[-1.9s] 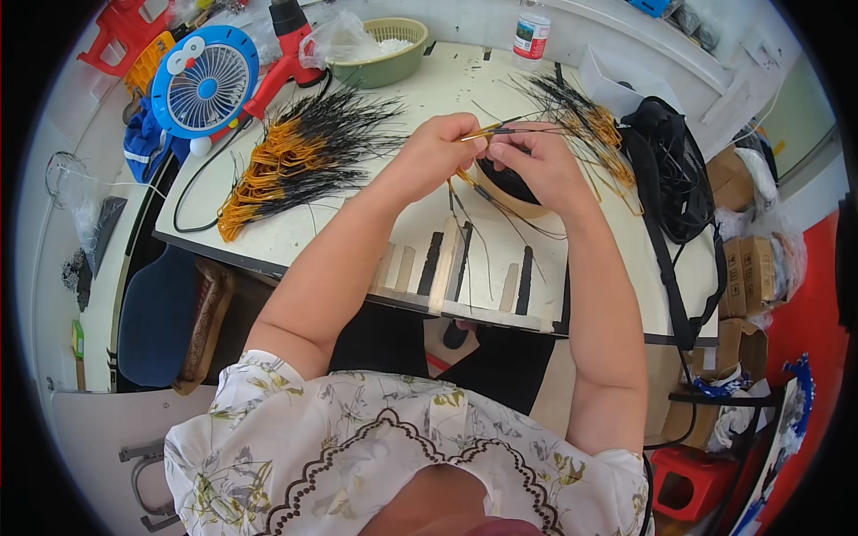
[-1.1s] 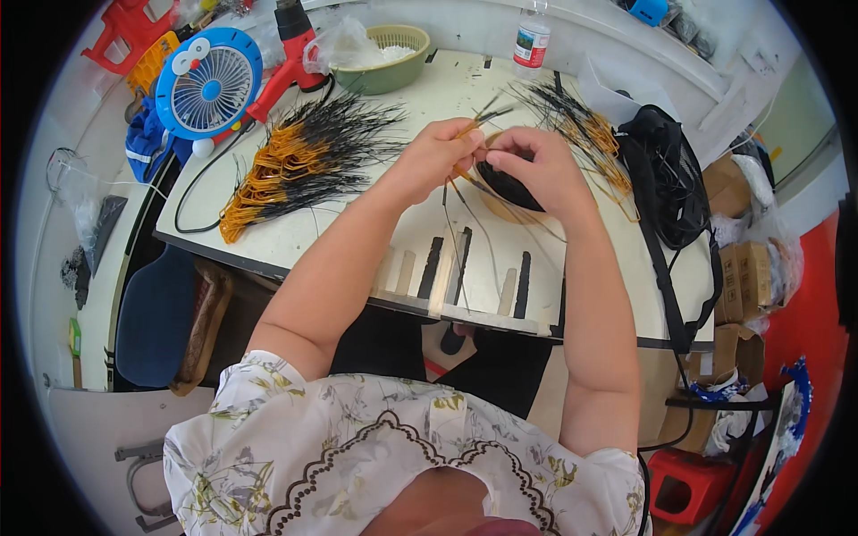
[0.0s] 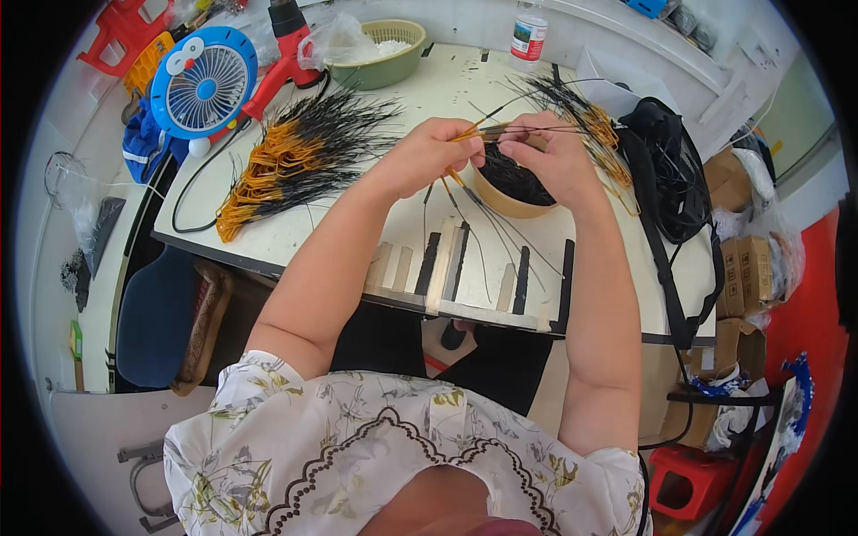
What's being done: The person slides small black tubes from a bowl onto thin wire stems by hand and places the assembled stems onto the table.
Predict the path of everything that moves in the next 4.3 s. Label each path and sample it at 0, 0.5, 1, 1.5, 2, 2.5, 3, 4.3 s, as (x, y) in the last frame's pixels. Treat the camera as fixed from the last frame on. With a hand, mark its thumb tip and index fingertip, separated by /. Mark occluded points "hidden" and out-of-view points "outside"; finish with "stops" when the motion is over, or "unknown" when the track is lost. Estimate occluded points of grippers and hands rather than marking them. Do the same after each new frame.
left hand: (481, 145)/(480, 161) (483, 147)/(484, 163) (482, 147)/(482, 163) (485, 150)/(488, 166) (486, 149)/(490, 165) (480, 120)/(485, 135) (477, 117)/(478, 127) (480, 121)/(482, 139)
right hand: (506, 145)/(508, 139) (500, 152)/(500, 148) (507, 148)/(507, 147) (502, 152)/(507, 153) (502, 151)/(500, 153) (498, 149)/(497, 149) (483, 166)/(495, 182) (523, 130)/(525, 127)

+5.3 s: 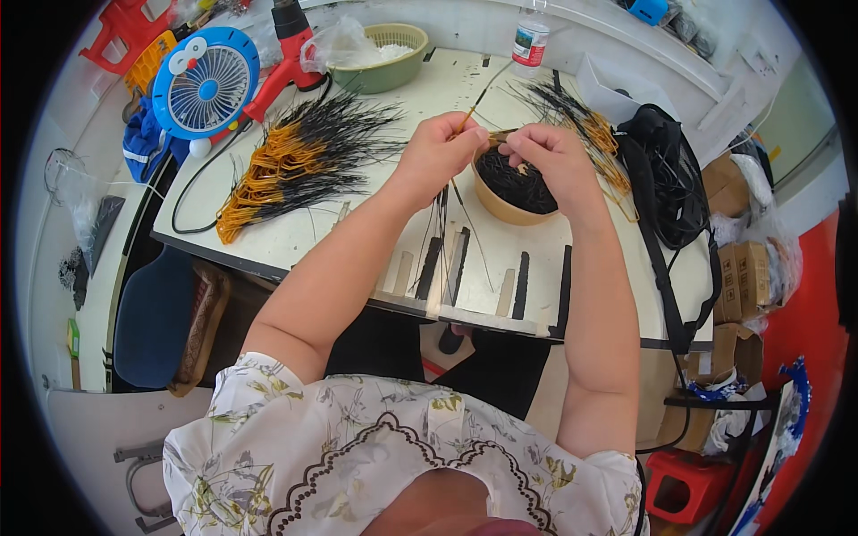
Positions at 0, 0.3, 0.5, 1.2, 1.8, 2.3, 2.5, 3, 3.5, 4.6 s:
left hand: (485, 132)/(484, 145) (489, 136)/(487, 148) (485, 133)/(485, 145) (478, 131)/(479, 140) (487, 141)/(486, 147) (489, 143)/(488, 154) (490, 141)/(489, 152) (490, 144)/(488, 154) (496, 146)/(493, 156) (492, 142)/(490, 168)
right hand: (510, 144)/(507, 147) (507, 141)/(506, 146) (507, 146)/(504, 149) (532, 133)/(531, 130) (523, 148)/(527, 149) (519, 147)/(524, 149) (517, 153)/(519, 157) (510, 152)/(509, 156) (506, 156)/(509, 159) (528, 138)/(530, 138)

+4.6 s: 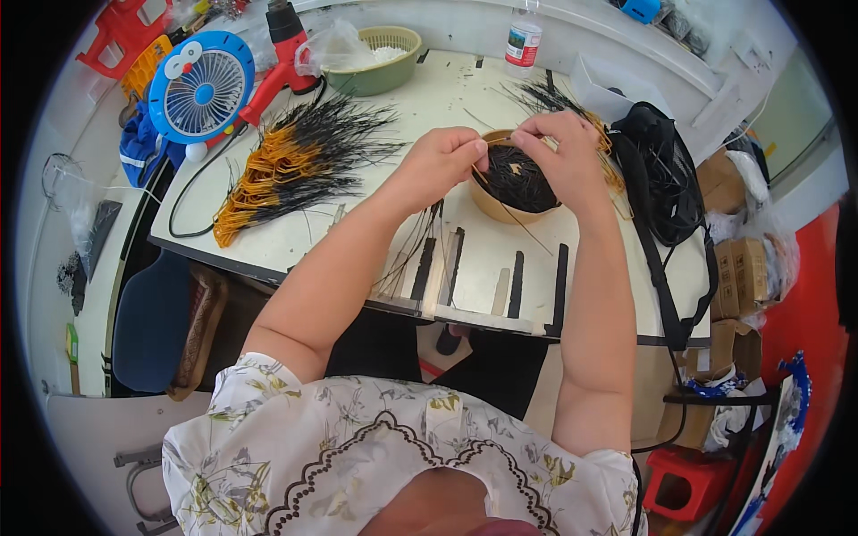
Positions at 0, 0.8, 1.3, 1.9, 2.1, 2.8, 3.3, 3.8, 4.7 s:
bunch of orange and black wire stems: (460, 163) (461, 166) (461, 165) (458, 167) (462, 167) (462, 167) (462, 165) (462, 166) (454, 141)
right hand: (521, 138)/(523, 138) (516, 142)/(519, 151) (517, 144)/(518, 147) (513, 143)/(518, 151) (512, 146)/(518, 155) (511, 145)/(512, 164) (504, 151)/(503, 157) (509, 155)/(509, 165) (483, 155)/(480, 132)

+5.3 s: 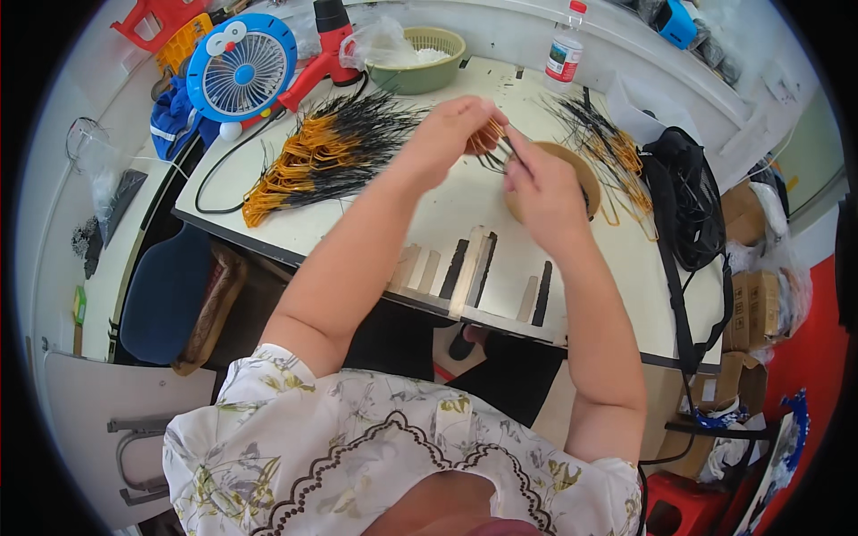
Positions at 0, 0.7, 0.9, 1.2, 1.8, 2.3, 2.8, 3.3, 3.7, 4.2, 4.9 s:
bunch of orange and black wire stems: (499, 139) (385, 63) (314, 107) (335, 116) hidden hidden hidden hidden hidden hidden hidden
left hand: (480, 96)/(494, 118) (371, 70)/(380, 64) (310, 80)/(310, 75) (315, 106)/(308, 103) outside outside outside/(618, 535) outside/(611, 533) (590, 530)/(608, 520) (617, 533)/(626, 513) (552, 478)/(576, 447)
right hand: (512, 171)/(506, 133) (560, 131)/(577, 85) (562, 132)/(576, 92) (625, 130)/(635, 112) (634, 159)/(636, 152) (628, 212)/(634, 211) (625, 200)/(633, 201) (632, 216)/(643, 223) (629, 227)/(636, 232) (630, 189)/(635, 194) (643, 174)/(643, 169)

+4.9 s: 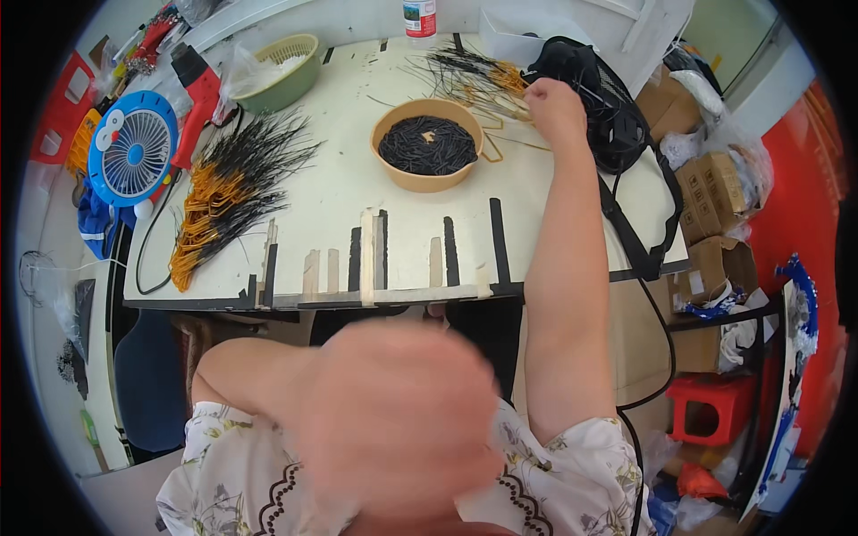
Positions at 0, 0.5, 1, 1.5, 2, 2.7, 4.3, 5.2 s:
bunch of orange and black wire stems: (507, 96) (520, 85) (548, 65) (342, 152) (334, 191) (329, 188) (352, 184) (354, 188)
left hand: (480, 449)/(489, 411) (558, 182)/(551, 133) (556, 118)/(534, 87) (327, 126)/(341, 145) (333, 178)/(337, 189) (339, 142)/(349, 122) (380, 150)/(389, 122) (383, 156)/(395, 127)
right hand: (532, 95)/(532, 90) (554, 78)/(555, 77) (566, 47)/(555, 41) (364, 138)/(354, 123) (343, 172)/(342, 174) (335, 165)/(339, 190) (418, 103)/(415, 100) (407, 104)/(404, 100)

